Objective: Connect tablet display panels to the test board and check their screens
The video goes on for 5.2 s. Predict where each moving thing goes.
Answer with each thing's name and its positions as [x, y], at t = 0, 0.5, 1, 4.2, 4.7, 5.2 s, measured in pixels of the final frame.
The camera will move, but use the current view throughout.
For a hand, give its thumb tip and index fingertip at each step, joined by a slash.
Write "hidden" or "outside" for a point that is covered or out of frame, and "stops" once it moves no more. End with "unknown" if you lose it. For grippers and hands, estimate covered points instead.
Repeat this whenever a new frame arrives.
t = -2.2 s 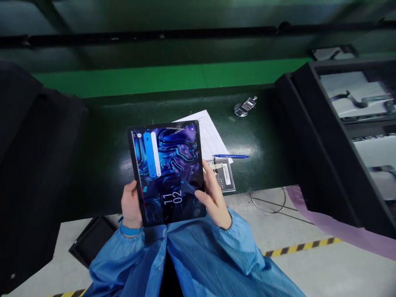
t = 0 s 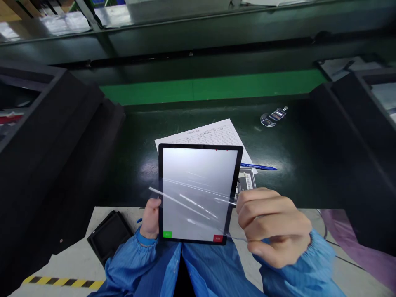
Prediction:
tablet display panel: [198, 194] [199, 195] [201, 195] [190, 183] [170, 181] [173, 183]
clear protective film: [195, 206] [202, 176] [190, 155] [190, 181] [171, 179] [174, 182]
right hand: [250, 248]/[255, 250] [238, 201]/[241, 206] [221, 159]/[212, 134] [226, 182]/[217, 176] [243, 175]/[237, 171] [236, 179]/[229, 177]

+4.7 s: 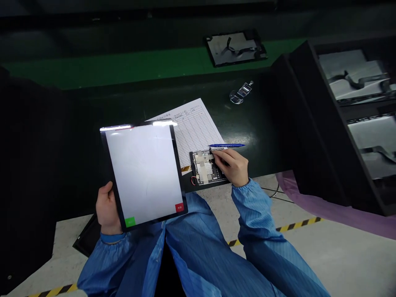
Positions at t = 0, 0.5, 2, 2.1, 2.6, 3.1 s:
tablet display panel: [145, 174] [148, 177] [130, 212] [130, 213] [144, 179] [145, 179]
orange flex cable: [186, 169] [186, 169] [169, 151] [188, 161] [188, 175] [178, 178]
left hand: [119, 185]/[121, 180] [124, 180]/[131, 173] [105, 203]/[111, 193] [103, 204]/[110, 194] [117, 181]/[134, 169] [165, 184]/[168, 187]
right hand: [215, 155]/[210, 152] [208, 161]/[202, 160] [180, 157]/[174, 148] [189, 147]/[184, 143] [187, 180]/[189, 180] [169, 180]/[171, 185]

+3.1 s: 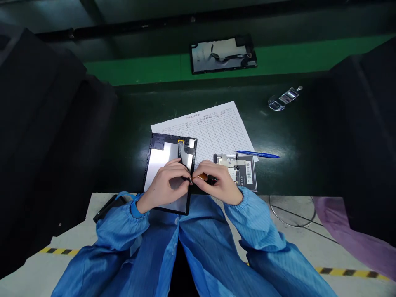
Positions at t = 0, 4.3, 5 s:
orange flex cable: [202, 177] [177, 178] [177, 178]
right hand: [193, 177]/[194, 182] outside outside

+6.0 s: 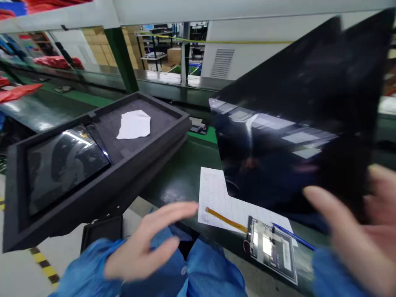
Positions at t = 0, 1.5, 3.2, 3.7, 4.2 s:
pair of tablet display panels: [297, 132] [223, 228] [187, 169] stops
pair of tablet display panels: [65, 165] [65, 165] hidden outside [249, 205]
left hand: [173, 244]/[194, 215] [177, 212]/[181, 204] unknown
right hand: [299, 185]/[322, 157] [249, 185]/[230, 195] [200, 159]/[202, 169] [185, 217]/[161, 217] [268, 217]/[259, 209]

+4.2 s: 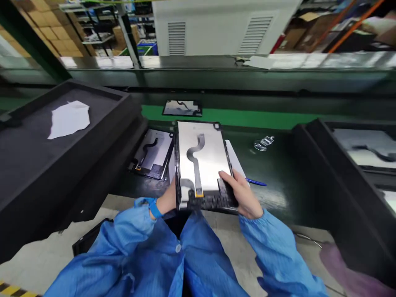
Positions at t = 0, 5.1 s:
pair of tablet display panels: [203, 165] [208, 150]
right hand: [216, 170]/[213, 166] [276, 130]/[282, 132]

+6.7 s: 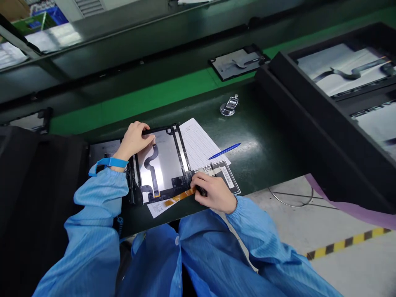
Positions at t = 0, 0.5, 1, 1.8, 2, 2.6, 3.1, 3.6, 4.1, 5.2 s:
pair of tablet display panels: [161, 163] [161, 163] [161, 163] [161, 163] [161, 163] [161, 163] [161, 163] [161, 163] [161, 163] [159, 177]
orange flex cable: [181, 196] [201, 185] [186, 186] [183, 191] [183, 191] [182, 191] [181, 191] [180, 192] [182, 194] [184, 185]
left hand: [151, 136]/[150, 131] [160, 165]/[154, 163] [160, 180]/[163, 203] [169, 188]/[170, 188] [171, 188]/[173, 189] [172, 189]/[174, 190] [172, 189]/[172, 190] [174, 191]/[175, 193] [177, 193]/[177, 196] [150, 211]/[140, 226]
right hand: [198, 191]/[192, 190] [192, 188]/[185, 190] [185, 185]/[178, 192] [180, 189]/[179, 192] [180, 189]/[179, 192] [180, 190]/[177, 193] [179, 190]/[178, 196] [179, 190]/[178, 197] [179, 193]/[179, 199] [201, 186]/[194, 177]

